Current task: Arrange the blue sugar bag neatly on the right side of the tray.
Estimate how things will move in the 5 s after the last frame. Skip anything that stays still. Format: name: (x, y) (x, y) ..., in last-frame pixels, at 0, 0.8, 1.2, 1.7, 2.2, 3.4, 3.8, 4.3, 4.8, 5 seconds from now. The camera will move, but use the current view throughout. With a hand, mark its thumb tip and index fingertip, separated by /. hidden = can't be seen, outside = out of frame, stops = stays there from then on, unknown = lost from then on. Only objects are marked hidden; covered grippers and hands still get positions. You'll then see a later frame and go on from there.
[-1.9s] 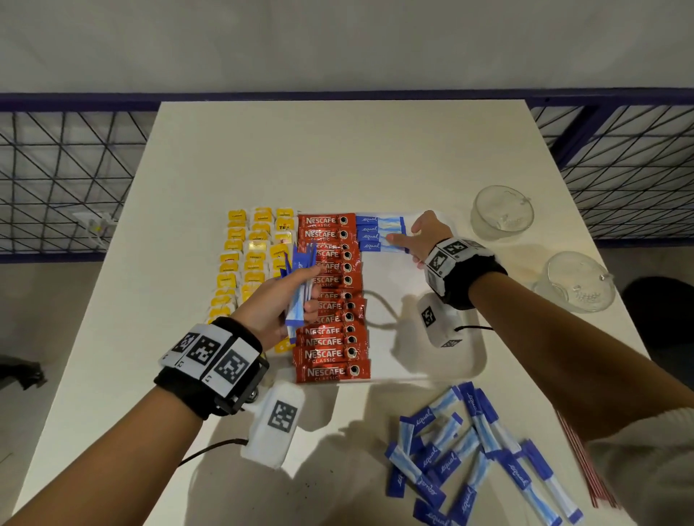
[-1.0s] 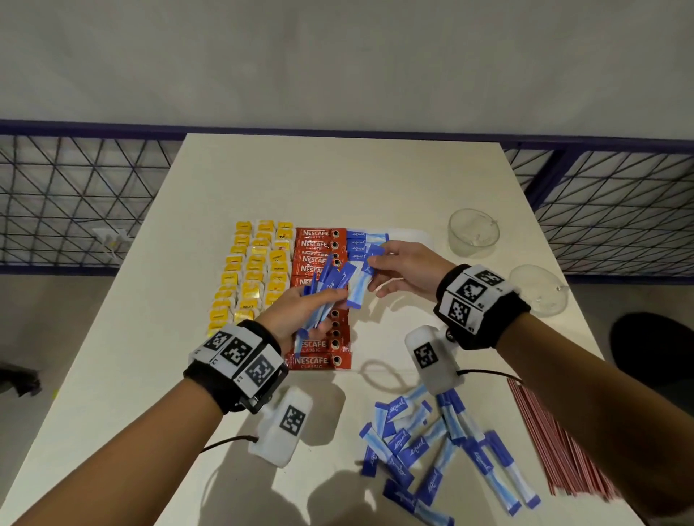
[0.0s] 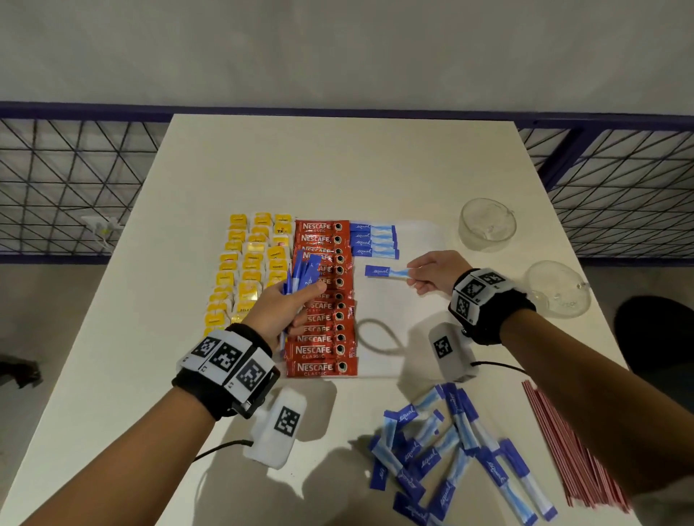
bunch of blue sugar sachets: (301, 278) (300, 282) (300, 283) (295, 284) (294, 284) (316, 306) (339, 305) (315, 284) (292, 287) (292, 286)
blue sugar sachet: (389, 272) (377, 260) stops
blue sugar sachet: hidden hidden hidden hidden hidden (369, 287) (363, 322) (346, 277) (387, 276) (378, 272)
left hand: (324, 284)/(313, 293) (322, 284)/(312, 293) (322, 283)/(310, 295) (319, 283)/(309, 292) (318, 283)/(307, 291) (336, 298)/(341, 307) (372, 315)/(350, 328) (346, 280)/(327, 300) (319, 288)/(302, 301) (317, 288)/(303, 300)
right hand: (411, 274)/(408, 271) (391, 257)/(406, 254) (393, 271)/(402, 254) (386, 268)/(398, 251) (373, 264)/(374, 257) (388, 270)/(386, 283) (364, 289)/(380, 296) (352, 305)/(361, 304) (410, 282)/(413, 288) (400, 275)/(407, 282)

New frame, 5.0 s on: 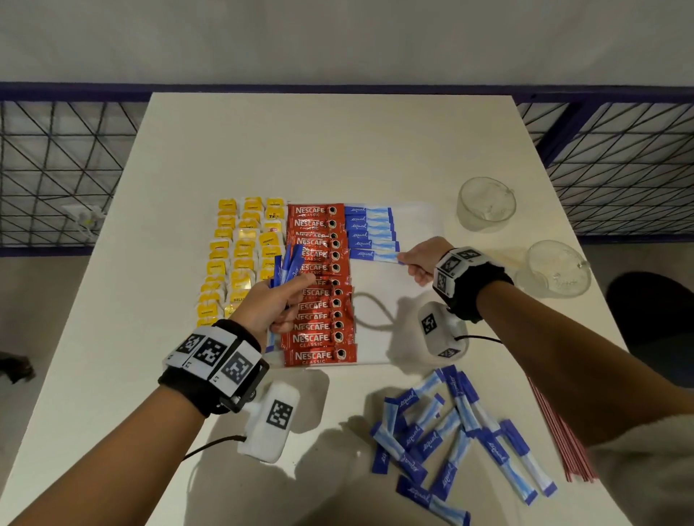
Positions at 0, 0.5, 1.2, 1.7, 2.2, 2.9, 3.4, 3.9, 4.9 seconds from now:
bunch of blue sugar sachets: (286, 274) (292, 273) (314, 304) (316, 299) (327, 300) (314, 269) (301, 269) (297, 269) (312, 304)
blue sugar sachet: hidden hidden (332, 287) (345, 302) (351, 318) (379, 265) (375, 266) (374, 263) hidden
left hand: (313, 275)/(298, 288) (319, 275)/(307, 285) (345, 294)/(345, 312) (342, 298)/(334, 337) (358, 296)/(336, 328) (329, 265)/(341, 274) (313, 265)/(325, 280) (310, 268)/(322, 282) (341, 295)/(333, 332)
right hand: (397, 259)/(406, 266) (395, 254)/(406, 265) (338, 278)/(341, 275) (368, 278)/(361, 269) (358, 273)/(359, 267) (379, 277)/(378, 283) (393, 271)/(397, 268) (391, 261)/(404, 256) (360, 281)/(363, 280)

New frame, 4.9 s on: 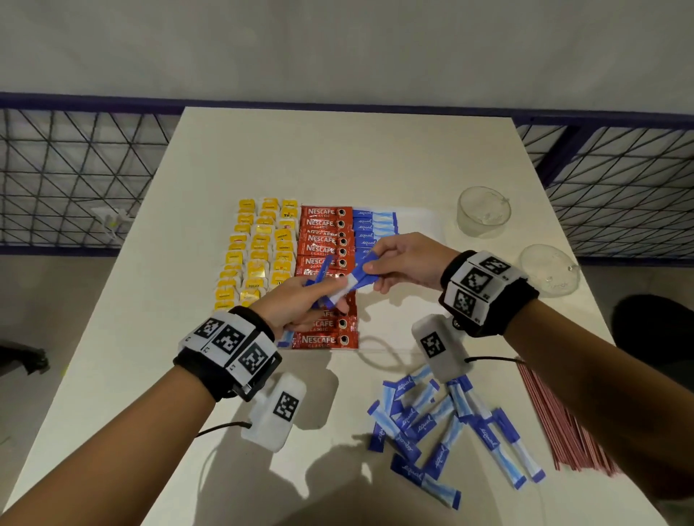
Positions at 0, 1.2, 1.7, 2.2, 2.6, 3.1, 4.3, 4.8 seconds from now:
bunch of blue sugar sachets: (320, 284) (343, 281) (318, 269) (320, 253) (316, 257) (300, 259) stops
blue sugar sachet: (352, 281) (376, 267) (369, 263) (352, 284) (353, 272) (379, 272) (375, 264) (377, 265)
left hand: (346, 278)/(338, 311) (373, 284)/(349, 302) (348, 268)/(321, 291) (342, 260)/(324, 271) (333, 265)/(320, 273) (320, 265)/(310, 273) (317, 267)/(305, 276) (315, 267)/(302, 276)
right hand: (363, 267)/(366, 265) (373, 279)/(369, 287) (358, 256)/(350, 271) (337, 280)/(336, 295) (371, 275)/(375, 282) (391, 274)/(404, 270) (372, 266)/(370, 248) (376, 270)/(374, 250)

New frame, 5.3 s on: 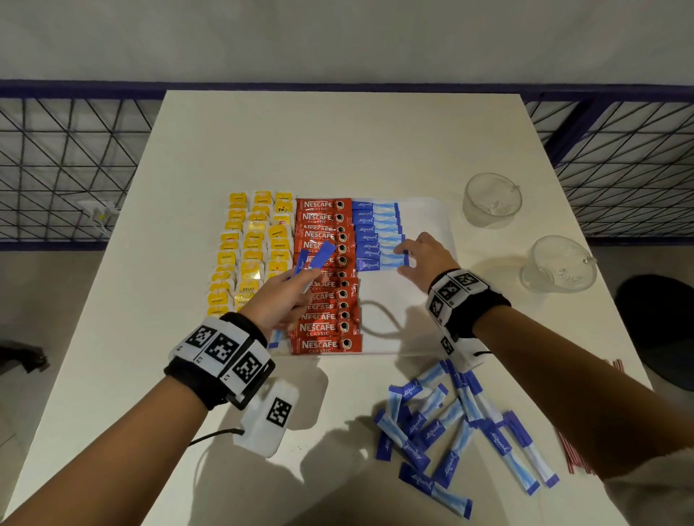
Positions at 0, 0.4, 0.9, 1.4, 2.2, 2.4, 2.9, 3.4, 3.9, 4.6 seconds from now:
bunch of blue sugar sachets: (309, 269) (307, 271) (313, 289) (322, 283) (324, 272) (320, 276) (310, 279) (302, 276) (307, 277) (318, 300)
blue sugar sachet: hidden hidden (349, 283) (366, 281) (368, 280) (379, 278) (388, 276) (383, 272) (382, 272) hidden
left hand: (321, 270)/(328, 283) (314, 270)/(326, 278) (346, 284)/(329, 314) (357, 288)/(354, 268) (362, 261)/(361, 280) (354, 272)/(347, 288) (334, 274)/(338, 287) (328, 274)/(320, 292) (330, 273)/(326, 283) (358, 293)/(359, 310)
right hand: (400, 268)/(398, 253) (390, 261)/(392, 246) (359, 271)/(363, 273) (374, 268)/(391, 272) (373, 295)/(379, 306) (389, 276)/(391, 288) (411, 276)/(413, 282) (404, 272)/(414, 280) (404, 269)/(414, 282) (364, 272)/(375, 281)

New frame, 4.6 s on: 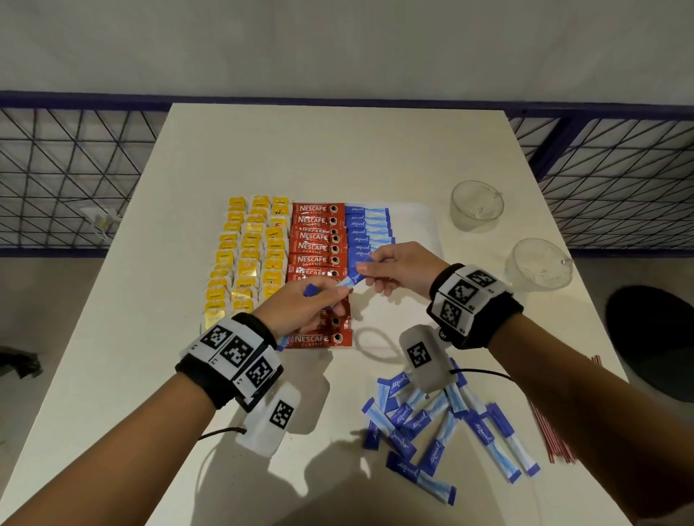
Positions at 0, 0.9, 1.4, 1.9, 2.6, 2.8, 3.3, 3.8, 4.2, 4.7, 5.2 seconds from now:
blue sugar sachet: (350, 280) (345, 272) (378, 281) (373, 280) (373, 282) (372, 281) (372, 276) (373, 280) stops
blue sugar sachet: hidden (317, 303) (304, 313) (301, 316) (306, 317) (303, 317) (307, 313) (358, 289) (374, 299) (376, 293) (373, 289)
left hand: (347, 285)/(348, 301) (364, 271)/(360, 295) (333, 281)/(333, 286) (326, 286)/(334, 283) (329, 289)/(339, 282) (327, 287)/(337, 281) (314, 286)/(328, 269) (343, 259)/(364, 258) (344, 292)/(351, 290) (321, 304)/(331, 298) (315, 301)/(326, 297)
right hand: (354, 267)/(363, 275) (368, 284)/(372, 285) (398, 281)/(405, 290) (393, 279)/(401, 291) (379, 288)/(391, 271) (373, 287)/(377, 272) (371, 280)/(378, 270) (364, 300)/(369, 305) (397, 297)/(399, 302) (394, 293)/(399, 304) (382, 291)/(402, 301)

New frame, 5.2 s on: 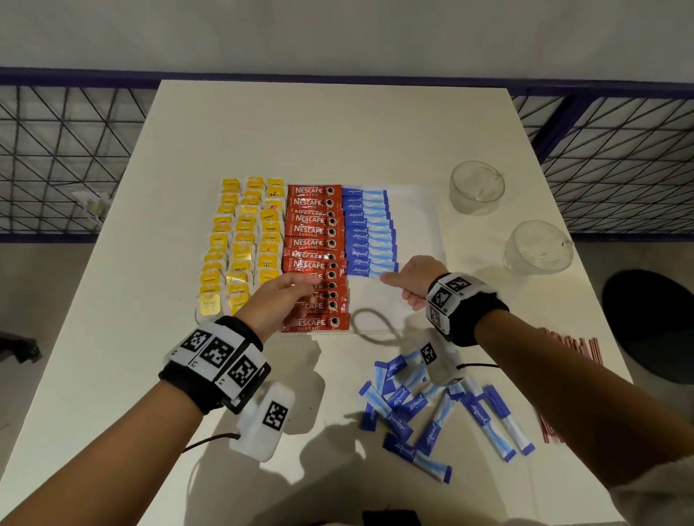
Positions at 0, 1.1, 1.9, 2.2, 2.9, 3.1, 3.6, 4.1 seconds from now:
pile of blue sugar sachets: (409, 398) (403, 401) (380, 382) (362, 376) (404, 335) (360, 302) (309, 281) (294, 297)
blue sugar sachet: hidden hidden hidden hidden hidden hidden (332, 294) (338, 275)
left hand: (311, 284)/(322, 281) (393, 419)/(369, 376) (363, 392)/(360, 375) (353, 382)/(347, 377) (399, 349)/(362, 341) (396, 297)/(391, 300) (319, 249)/(313, 292) (315, 260)/(305, 292)
right hand: (379, 274)/(400, 284) (436, 437)/(391, 354) (403, 386)/(388, 358) (395, 386)/(382, 364) (422, 350)/(436, 358) (369, 329)/(368, 323) (328, 277)/(333, 295) (357, 280)/(363, 286)

